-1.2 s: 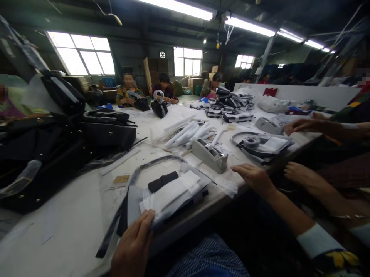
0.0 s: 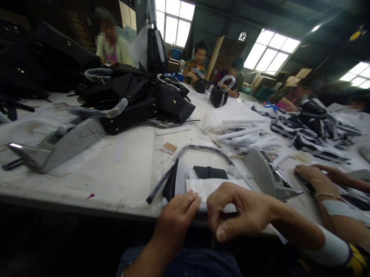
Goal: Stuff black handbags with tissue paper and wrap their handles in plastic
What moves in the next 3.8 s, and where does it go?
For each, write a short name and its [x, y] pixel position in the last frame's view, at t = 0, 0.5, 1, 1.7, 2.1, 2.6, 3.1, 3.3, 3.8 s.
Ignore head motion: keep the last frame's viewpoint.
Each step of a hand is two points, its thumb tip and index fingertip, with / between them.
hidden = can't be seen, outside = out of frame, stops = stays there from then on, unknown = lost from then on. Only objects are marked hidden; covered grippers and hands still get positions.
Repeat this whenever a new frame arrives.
long piece of clear tape: [216, 237] [194, 190] [192, 189] [190, 186] [190, 182] [191, 185] [190, 186] [188, 184] [191, 190]
right hand: [223, 246]/[221, 239] [200, 189]/[200, 187] [192, 188]/[194, 182] [193, 180]/[190, 167] [186, 164]/[189, 168] [187, 174]/[189, 173] [192, 182]/[185, 158] [187, 167]/[184, 167] [236, 181]/[232, 169]

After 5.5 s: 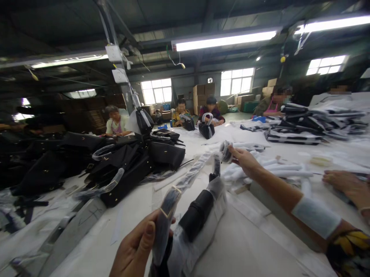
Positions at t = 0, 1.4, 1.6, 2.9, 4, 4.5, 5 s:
black handbag with white wrapping: hidden [207, 255] [207, 253] outside [214, 270] outside outside
coiled strap in plastic: [227, 152] [237, 250] [245, 250] [213, 216] [193, 200] [205, 220] [202, 216]
right hand: [227, 148]/[225, 156] [256, 260]/[245, 268] [256, 275]/[250, 269] [215, 201]/[204, 201] [247, 230]/[239, 224] unknown

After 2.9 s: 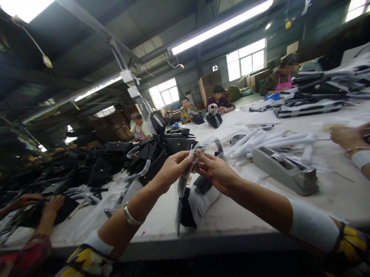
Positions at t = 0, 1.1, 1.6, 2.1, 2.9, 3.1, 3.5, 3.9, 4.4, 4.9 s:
black handbag with white wrapping: [201, 196] [207, 192] [208, 193] [203, 192] [203, 201] [203, 199] [203, 196] [204, 198] [203, 199] [203, 205]
coiled strap in plastic: [198, 160] [190, 158] [194, 163] [194, 162] [197, 162] [194, 163] [193, 163] [194, 165] [195, 165] [203, 163]
white and brown paper strip: hidden hidden hidden [237, 158] [209, 169] [224, 167] [249, 183] [244, 188] [238, 172] [211, 176]
white paper strip: hidden hidden hidden hidden hidden [228, 169] [240, 188] [244, 191] stops
left hand: [197, 155]/[199, 155] [185, 151]/[187, 152] [189, 158]/[191, 158] [187, 156]/[191, 157] [193, 158]/[198, 158] [190, 157]/[195, 159] [189, 158]/[192, 159] [190, 159]/[193, 159] [191, 159]/[194, 160] [199, 163]/[201, 160]
right hand: [196, 151]/[194, 155] [238, 182]/[234, 180] unknown

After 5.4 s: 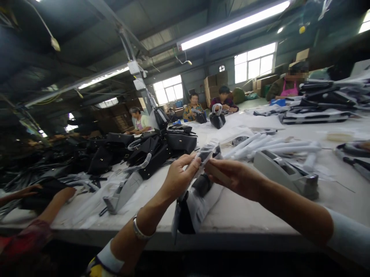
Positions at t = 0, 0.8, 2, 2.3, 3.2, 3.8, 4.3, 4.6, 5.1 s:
black handbag with white wrapping: [198, 202] [198, 198] [204, 207] [209, 210] [211, 201] [212, 193] stops
coiled strap in plastic: [204, 157] [208, 157] [218, 153] [214, 155] [210, 154] [205, 158] stops
white and brown paper strip: [215, 172] [213, 168] [209, 163] [206, 158] [204, 159] stops
short piece of clear tape: hidden hidden hidden hidden hidden [303, 166] [299, 163] [316, 169] [317, 188]
left hand: [202, 160]/[207, 157] [206, 160]/[198, 147] [207, 161]/[208, 162] [203, 164]/[202, 155] [212, 163]/[206, 160] [205, 162]/[200, 159] stops
right hand: [212, 161]/[206, 163] [215, 157]/[209, 160] [212, 161]/[211, 164] [209, 160]/[213, 167] [213, 162]/[206, 159] [307, 164]/[308, 173] [301, 161]/[299, 167] [326, 170]/[320, 173] [318, 188]/[316, 189]

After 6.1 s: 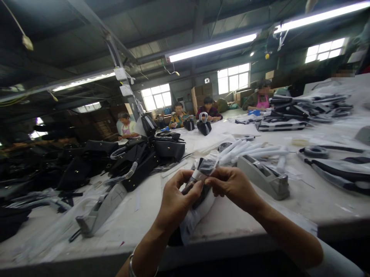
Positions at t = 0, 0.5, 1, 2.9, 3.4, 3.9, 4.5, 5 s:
black handbag with white wrapping: [195, 212] [197, 211] [197, 210] hidden [197, 208] [189, 216] [177, 195] [177, 195]
coiled strap in plastic: [206, 168] [206, 165] [205, 164] hidden [203, 188] [196, 183] hidden hidden
white and brown paper strip: [199, 175] [199, 174] [199, 173] hidden [210, 176] [202, 172] hidden hidden
brown hang tag with string: hidden hidden hidden [163, 179] [172, 181] [165, 168] [205, 167] [207, 174]
short piece of clear tape: [210, 171] [205, 175] [203, 174] hidden hidden hidden hidden hidden
left hand: [203, 181]/[199, 178] [204, 178]/[200, 175] [203, 179]/[197, 174] [176, 186]/[181, 184] [169, 181]/[168, 183] [165, 158]/[165, 160] [193, 142]/[191, 145] [187, 151]/[184, 153]
right hand: [204, 181]/[210, 186] [207, 178]/[201, 177] [204, 175]/[201, 178] unknown

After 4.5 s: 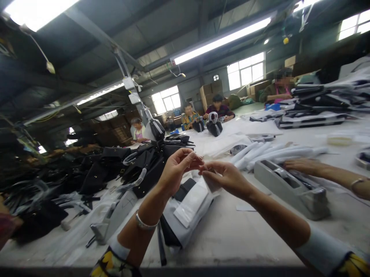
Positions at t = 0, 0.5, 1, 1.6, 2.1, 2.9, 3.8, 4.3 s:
black handbag with white wrapping: [188, 209] [188, 209] [188, 209] [188, 209] [182, 205] [197, 220] [210, 232] [210, 232]
brown hang tag with string: [212, 183] [215, 190] [202, 201] [194, 197] [190, 204] [215, 223] [213, 247] [214, 261]
left hand: [196, 154]/[195, 156] [191, 162]/[189, 164] [199, 178]/[198, 175] [166, 178]/[164, 178] [161, 185]/[162, 186] [199, 208]/[203, 190] [170, 212]/[168, 202] [183, 225]/[178, 206]
right hand: [202, 173]/[198, 170] [209, 184]/[204, 173] [202, 190]/[194, 182] [189, 185]/[191, 190] [188, 193]/[189, 199] [203, 198]/[201, 201] [211, 230]/[207, 227] [214, 252]/[208, 233]

